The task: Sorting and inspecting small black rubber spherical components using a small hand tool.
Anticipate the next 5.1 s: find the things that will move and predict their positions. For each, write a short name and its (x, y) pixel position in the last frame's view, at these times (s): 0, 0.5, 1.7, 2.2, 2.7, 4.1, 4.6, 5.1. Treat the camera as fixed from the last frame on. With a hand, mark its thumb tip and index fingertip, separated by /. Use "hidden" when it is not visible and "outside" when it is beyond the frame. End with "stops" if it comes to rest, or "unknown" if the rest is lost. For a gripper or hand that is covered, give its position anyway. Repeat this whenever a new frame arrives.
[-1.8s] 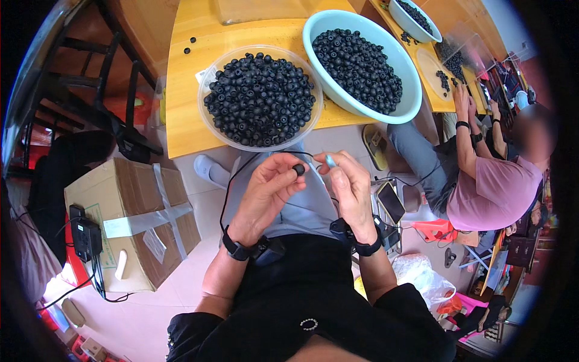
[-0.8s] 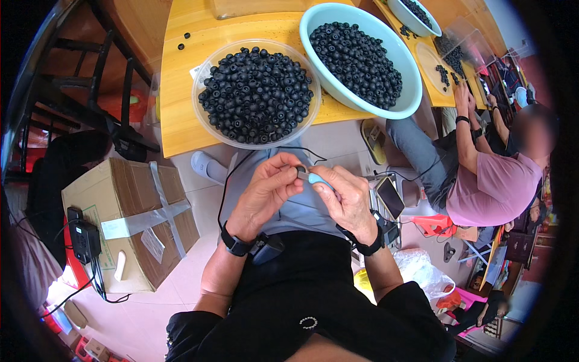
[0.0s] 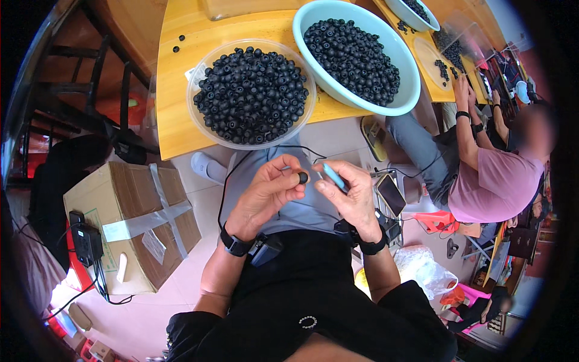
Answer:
light blue craft knife: (334, 177) (322, 182) (281, 75) (312, 126) (325, 166) (319, 177) (341, 176) (328, 175)
small black rubber ball: hidden hidden hidden (293, 141) (304, 183) (302, 172) (308, 178) (307, 186)
left hand: (296, 176)/(297, 168) (299, 188)/(297, 176) (288, 174)/(291, 166) (288, 173)/(284, 160) (306, 193)/(309, 176) (292, 171)/(296, 164) (301, 177)/(302, 167) (302, 185)/(299, 174)
right hand: (318, 183)/(319, 168) (303, 193)/(305, 182) (285, 86)/(289, 77) (297, 143)/(296, 136) (308, 183)/(314, 174) (320, 183)/(318, 168) (323, 185)/(326, 166) (312, 182)/(309, 179)

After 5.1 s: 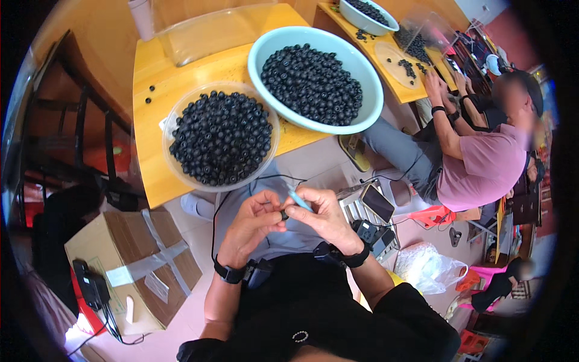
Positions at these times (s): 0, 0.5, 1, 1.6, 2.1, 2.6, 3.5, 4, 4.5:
light blue craft knife: (301, 202) (353, 134) (311, 178) (291, 213) (286, 216) (290, 214) (312, 201) (309, 201) (330, 176)
small black rubber ball: hidden hidden hidden hidden hidden (212, 149) (292, 189) (292, 192) (304, 214)
left hand: (279, 215)/(276, 204) (274, 208)/(277, 196) (220, 194)/(224, 184) (204, 135)/(202, 122) (213, 146)/(215, 137) (207, 150)/(206, 140) (283, 192)/(287, 181) (283, 193)/(285, 185) (297, 215)/(299, 207)
right hand: (287, 211)/(285, 208) (335, 140)/(337, 125) (303, 182)/(303, 171) (288, 215)/(284, 209) (285, 217)/(282, 212) (286, 217)/(284, 211) (309, 206)/(306, 192) (307, 206)/(305, 191) (332, 179)/(332, 172)

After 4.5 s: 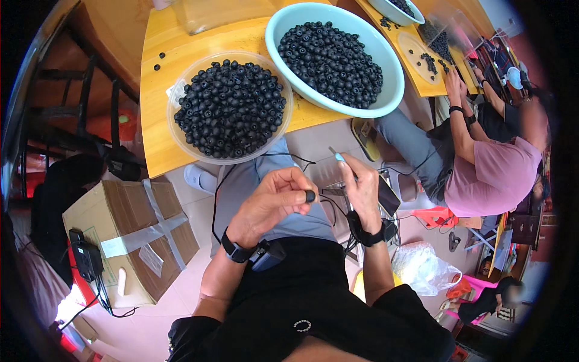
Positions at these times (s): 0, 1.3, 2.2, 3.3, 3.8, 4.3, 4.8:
light blue craft knife: (340, 158) (336, 176) (290, 120) (301, 154) (280, 180) (284, 180) (320, 182)
small black rubber ball: (309, 195) (316, 178) hidden hidden hidden hidden hidden
small black rubber ball: hidden hidden hidden (280, 158) (262, 173) (269, 171) (289, 173)
left hand: (302, 196)/(305, 187) (302, 185)/(303, 172) (289, 177)/(292, 172) (265, 170)/(271, 162) (266, 177)/(267, 165) (270, 179)/(270, 163) (282, 175)/(288, 162)
right hand: (342, 163)/(342, 155) (314, 185)/(317, 171) (285, 128)/(285, 117) (275, 169)/(280, 153) (277, 180)/(277, 168) (282, 181)/(283, 167) (317, 187)/(316, 178)

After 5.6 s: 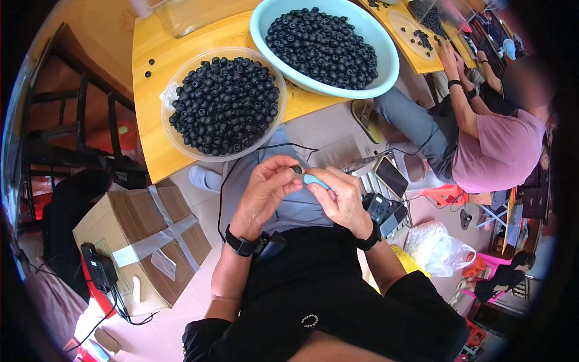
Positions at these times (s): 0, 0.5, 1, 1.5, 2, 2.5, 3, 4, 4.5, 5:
light blue craft knife: (314, 181) (341, 147) (322, 170) (316, 174) (390, 73) (265, 97) (254, 104) (314, 159) (302, 177) (303, 178)
left hand: (288, 171)/(294, 161) (289, 181)/(296, 173) (292, 175)/(293, 165) (293, 180)/(291, 169) (294, 172)/(298, 164) (287, 171)/(291, 165) (280, 170)/(286, 165) (275, 170)/(279, 160) stops
right hand: (311, 185)/(310, 174) (341, 153)/(339, 149) (301, 183)/(303, 167) (296, 190)/(299, 174) (375, 76)/(382, 65) (265, 108)/(263, 97) (257, 110)/(255, 101) (295, 166)/(293, 157) (301, 182)/(299, 169) (301, 183)/(300, 171)

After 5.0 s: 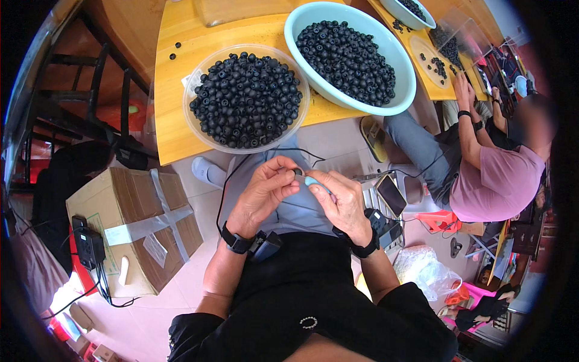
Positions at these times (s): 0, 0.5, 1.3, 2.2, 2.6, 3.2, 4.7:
light blue craft knife: (313, 182) (313, 183) (324, 178) (376, 87) (293, 103) (250, 105) (313, 180)
small black rubber ball: (298, 172) (297, 176) (305, 181) (356, 86) hidden hidden hidden
left hand: (288, 172)/(293, 165) (289, 175)/(292, 169) (298, 181)/(297, 175) (299, 180)/(300, 168) (293, 180)/(294, 170) (287, 177)/(289, 170) (282, 173)/(286, 160)
right hand: (311, 187)/(312, 175) (312, 188)/(312, 176) (304, 190)/(309, 176) (351, 97)/(355, 82) (286, 113)/(284, 100) (260, 115)/(259, 106) (311, 182)/(308, 174)

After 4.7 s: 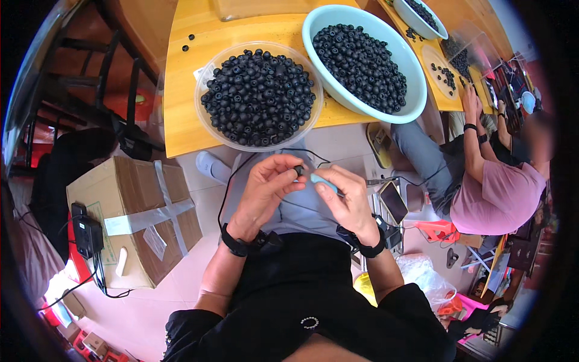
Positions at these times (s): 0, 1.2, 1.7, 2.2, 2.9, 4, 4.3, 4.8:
light blue craft knife: (322, 182) (343, 161) (335, 180) (329, 182) (425, 75) (302, 198) (304, 197) (347, 159)
small black rubber ball: (299, 170) (302, 186) (309, 183) (310, 184) hidden hidden hidden hidden
small black rubber ball: hidden hidden hidden hidden hidden hidden (264, 93) (312, 156)
left hand: (292, 173)/(296, 160) (295, 186)/(298, 178) (302, 183)/(303, 175) (303, 184)/(302, 177) (295, 178)/(299, 174) (270, 98)/(265, 88) (266, 98)/(264, 89) (306, 163)/(310, 147)
right hand: (320, 184)/(317, 176) (346, 163)/(345, 161) (313, 189)/(316, 180) (309, 193)/(314, 177) (420, 80)/(422, 72) (297, 201)/(295, 195) (298, 199)/(297, 193) (350, 163)/(333, 162)

